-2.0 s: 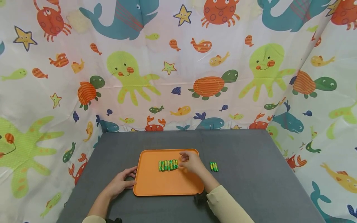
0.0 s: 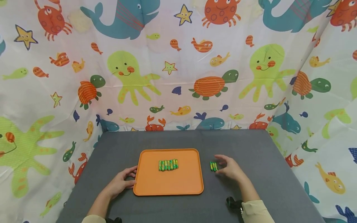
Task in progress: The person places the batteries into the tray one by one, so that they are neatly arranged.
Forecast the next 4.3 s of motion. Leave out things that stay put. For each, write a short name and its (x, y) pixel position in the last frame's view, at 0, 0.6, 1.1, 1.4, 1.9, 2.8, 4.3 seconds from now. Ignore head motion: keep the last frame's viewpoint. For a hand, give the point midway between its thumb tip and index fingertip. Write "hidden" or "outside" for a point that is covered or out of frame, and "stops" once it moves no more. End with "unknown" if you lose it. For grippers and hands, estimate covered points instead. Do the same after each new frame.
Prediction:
green and yellow battery: (216, 167) (216, 166) (218, 165) (216, 162) (211, 157) (190, 154) (179, 163)
right hand: (217, 164) (216, 167) (217, 165) (216, 162) (210, 156) (191, 154) (185, 157)

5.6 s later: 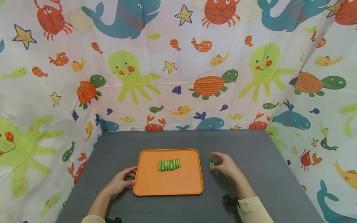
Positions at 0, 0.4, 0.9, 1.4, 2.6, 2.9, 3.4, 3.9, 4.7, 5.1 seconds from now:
green and yellow battery: (214, 166) (214, 166) (215, 166) (212, 160) (183, 163) stops
green and yellow battery: (211, 166) (211, 166) (211, 166) (211, 166) (211, 166) (211, 166) (211, 166) (211, 166) (210, 161) (198, 158)
right hand: (212, 160) (214, 166) (215, 167) (212, 160) (185, 162) (186, 162) (195, 159) (209, 162) (209, 160) (198, 158)

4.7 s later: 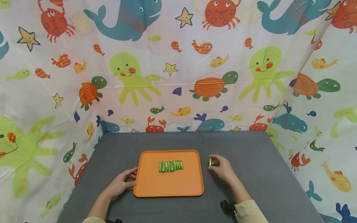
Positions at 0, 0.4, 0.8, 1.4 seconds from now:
green and yellow battery: (210, 162) (198, 160) (190, 161) (184, 164)
right hand: (210, 162) (198, 159) (190, 161) (186, 163)

